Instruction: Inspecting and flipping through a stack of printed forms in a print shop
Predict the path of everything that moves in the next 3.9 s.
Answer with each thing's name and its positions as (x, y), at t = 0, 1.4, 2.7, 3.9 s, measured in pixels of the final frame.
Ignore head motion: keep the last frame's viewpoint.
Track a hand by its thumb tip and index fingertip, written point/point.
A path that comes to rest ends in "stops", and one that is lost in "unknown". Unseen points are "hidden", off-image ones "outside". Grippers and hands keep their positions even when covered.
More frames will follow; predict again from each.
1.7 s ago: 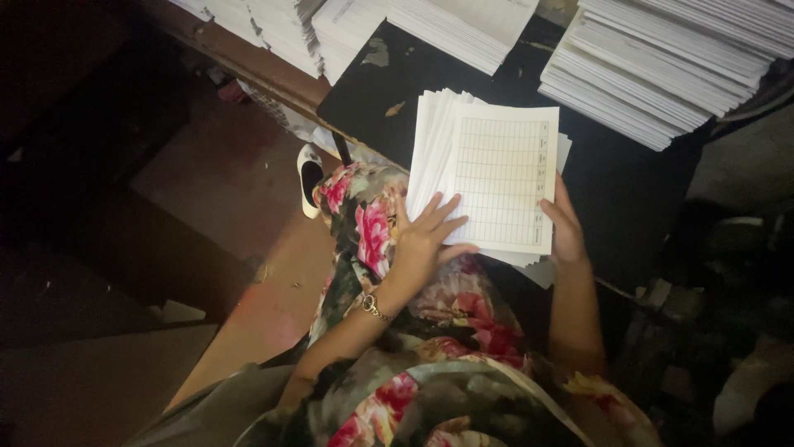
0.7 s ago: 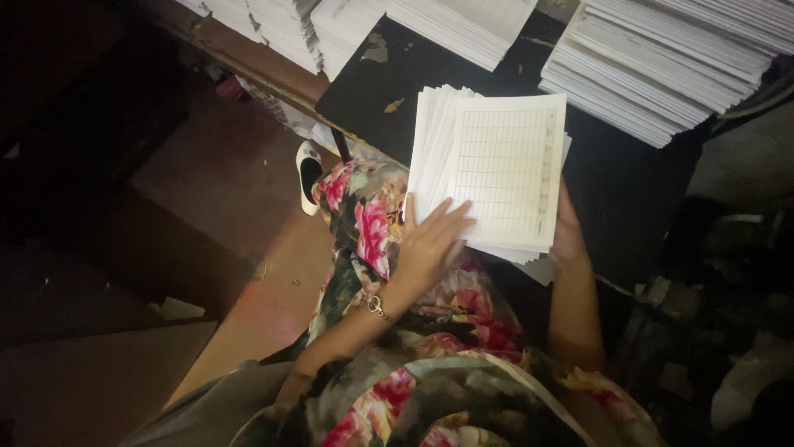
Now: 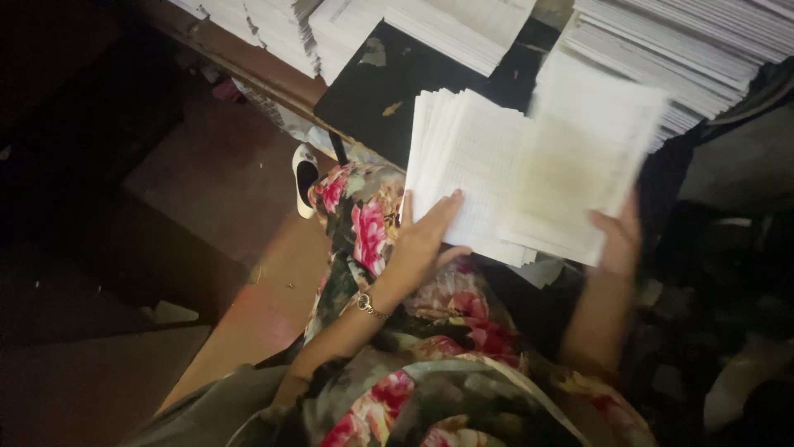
left hand: (474, 253)/(459, 197) (468, 246)/(469, 232) (460, 227)/(462, 222) (458, 235)/(467, 195)
right hand: (588, 216)/(619, 170) (523, 208)/(542, 173) (566, 188)/(543, 168) (531, 211)/(543, 177)

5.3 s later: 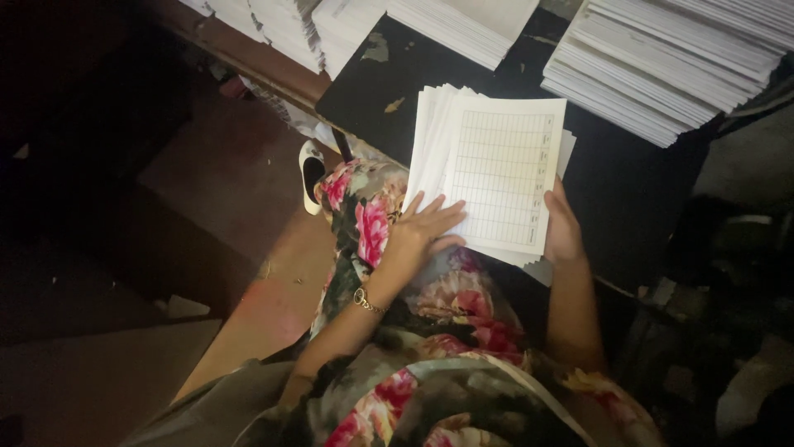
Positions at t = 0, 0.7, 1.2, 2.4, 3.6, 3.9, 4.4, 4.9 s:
left hand: (465, 244)/(466, 217) (449, 224)/(446, 213) (441, 222)/(453, 208) (463, 243)/(464, 226) (454, 229)/(452, 228) (450, 223)/(450, 218) (453, 224)/(451, 223) (455, 231)/(455, 234)
right hand: (546, 192)/(546, 160) (535, 201)/(544, 168) (591, 206)/(608, 174) (554, 190)/(537, 166) (555, 190)/(533, 172) (544, 193)/(535, 171) (537, 197)/(536, 172) (528, 201)/(537, 168)

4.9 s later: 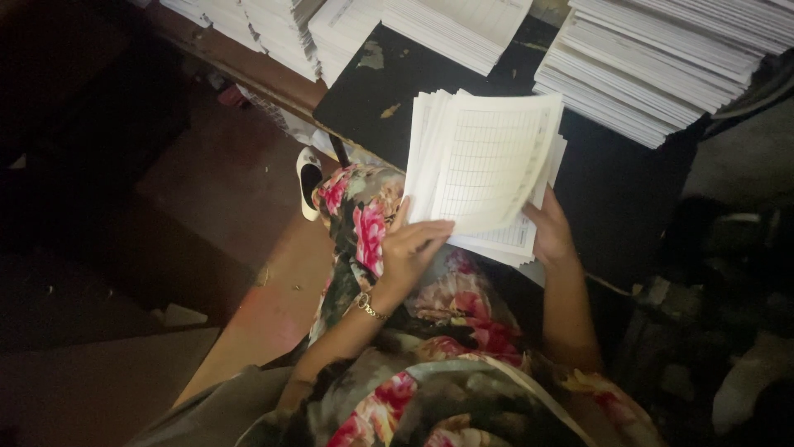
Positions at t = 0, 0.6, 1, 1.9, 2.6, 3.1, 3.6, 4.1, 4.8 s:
left hand: (451, 233)/(451, 236) (413, 213)/(406, 214) (436, 228)/(448, 207) (457, 245)/(447, 205) (458, 245)/(448, 203) (467, 246)/(449, 207) (427, 219)/(427, 215) (424, 217)/(436, 197) (417, 227)/(432, 203)
right hand: (521, 203)/(530, 172) (525, 200)/(535, 172) (567, 200)/(590, 178) (544, 194)/(536, 178) (547, 191)/(534, 173) (525, 209)/(530, 175) (517, 209)/(529, 173) (561, 220)/(604, 166) (523, 219)/(547, 190)

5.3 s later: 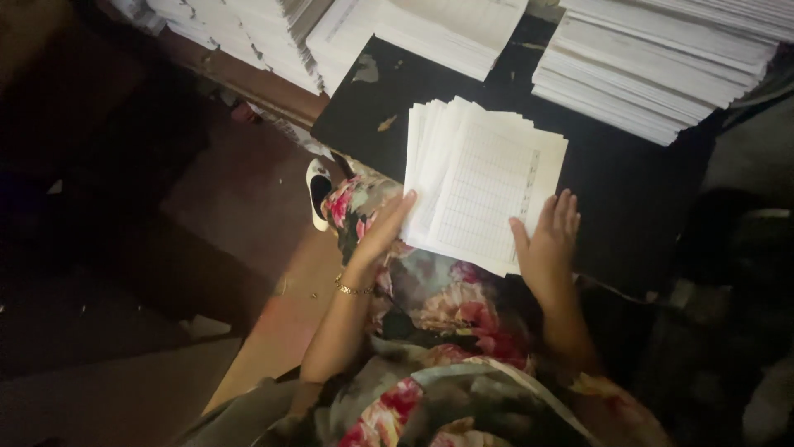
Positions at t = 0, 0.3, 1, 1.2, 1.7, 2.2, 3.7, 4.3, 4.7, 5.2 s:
stack of printed forms: (483, 186) (467, 201) (458, 196) (490, 191) (543, 141) (546, 134) (540, 131) (559, 127) (541, 137) (549, 137)
left hand: (427, 193)/(420, 196) (426, 236)/(409, 219) (425, 226)/(400, 192) (438, 225)/(416, 181) (484, 200)/(454, 103) (486, 234)/(458, 107) (406, 9)/outside (474, 41)/(539, 20) (387, 105)/(457, 45) (432, 178)/(471, 52)
right hand: (512, 220)/(553, 196) (502, 225)/(538, 197) (500, 224)/(575, 168) (536, 218)/(558, 195) (560, 201)/(605, 167) (540, 207)/(589, 165) (549, 194)/(578, 173) (553, 194)/(590, 165) (550, 197)/(579, 173) (550, 199)/(580, 175)

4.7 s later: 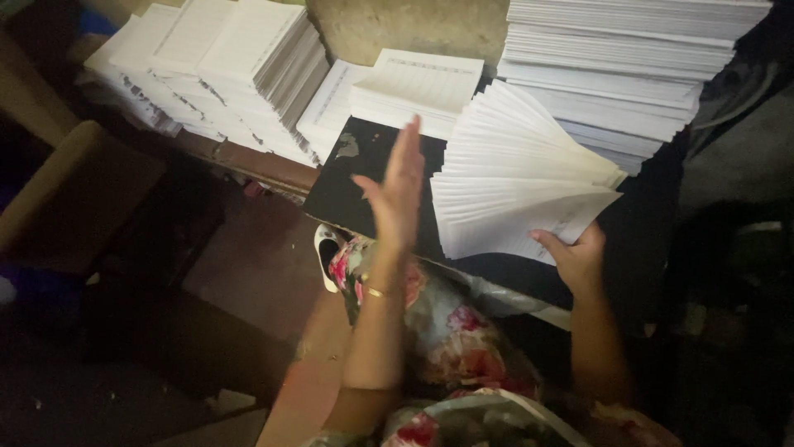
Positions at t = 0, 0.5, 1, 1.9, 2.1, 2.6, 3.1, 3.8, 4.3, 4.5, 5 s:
stack of printed forms: (516, 181) (523, 181) (526, 180) (525, 185) (531, 180) (534, 196) (497, 253) (494, 257) (490, 253) (489, 252) (487, 247)
left hand: (349, 184)/(410, 122) (392, 247)/(416, 131) (394, 156)/(459, 96) (461, 296)/(409, 158) (476, 265)/(434, 149) (483, 227)/(463, 171) (452, 274)/(452, 272) (462, 277)/(462, 281) (461, 276)/(465, 276) (458, 276)/(462, 276) (453, 294)/(460, 298)
right hand: (535, 237)/(559, 211) (535, 239)/(561, 213) (540, 238)/(564, 215) (538, 243)/(564, 218) (541, 234)/(572, 212) (551, 229)/(574, 211) (530, 245)/(542, 225) (431, 273)/(418, 271) (419, 225)/(406, 221) (414, 203)/(403, 201) (413, 197)/(400, 197)

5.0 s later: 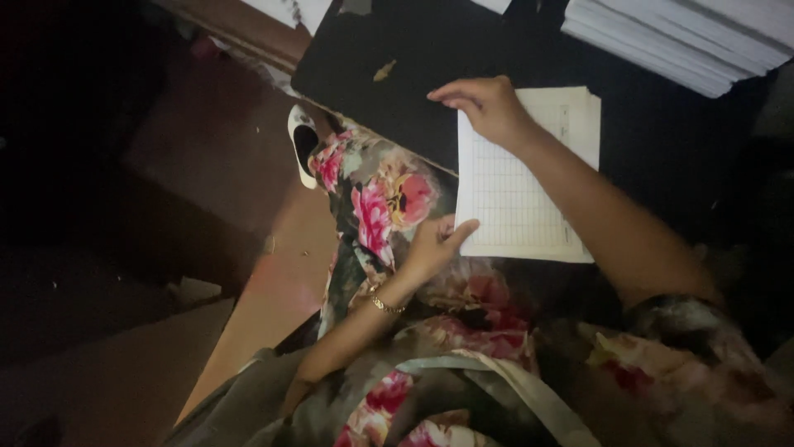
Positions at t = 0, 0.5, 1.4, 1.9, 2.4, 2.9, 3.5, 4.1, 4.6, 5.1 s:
stack of printed forms: (527, 175) (527, 179) (527, 181) (527, 183) (510, 219) (560, 167) (594, 130) (587, 134) (556, 177) (553, 202)
left hand: (474, 223)/(479, 227) (475, 237)/(473, 245) (479, 245)/(463, 264) (475, 242)/(472, 240) (479, 227)/(471, 209) (493, 194)/(483, 161) (556, 170)/(516, 61) (518, 147)/(509, 118) (500, 199)/(485, 204) (502, 214)/(500, 210)
right hand: (446, 99)/(430, 96) (450, 90)/(434, 84) (446, 96)/(431, 90) (450, 95)/(433, 84) (550, 209)/(594, 156) (586, 180)/(622, 155) (594, 163)/(644, 129) (601, 160)/(621, 143) (585, 168)/(598, 157) (544, 189)/(544, 173)

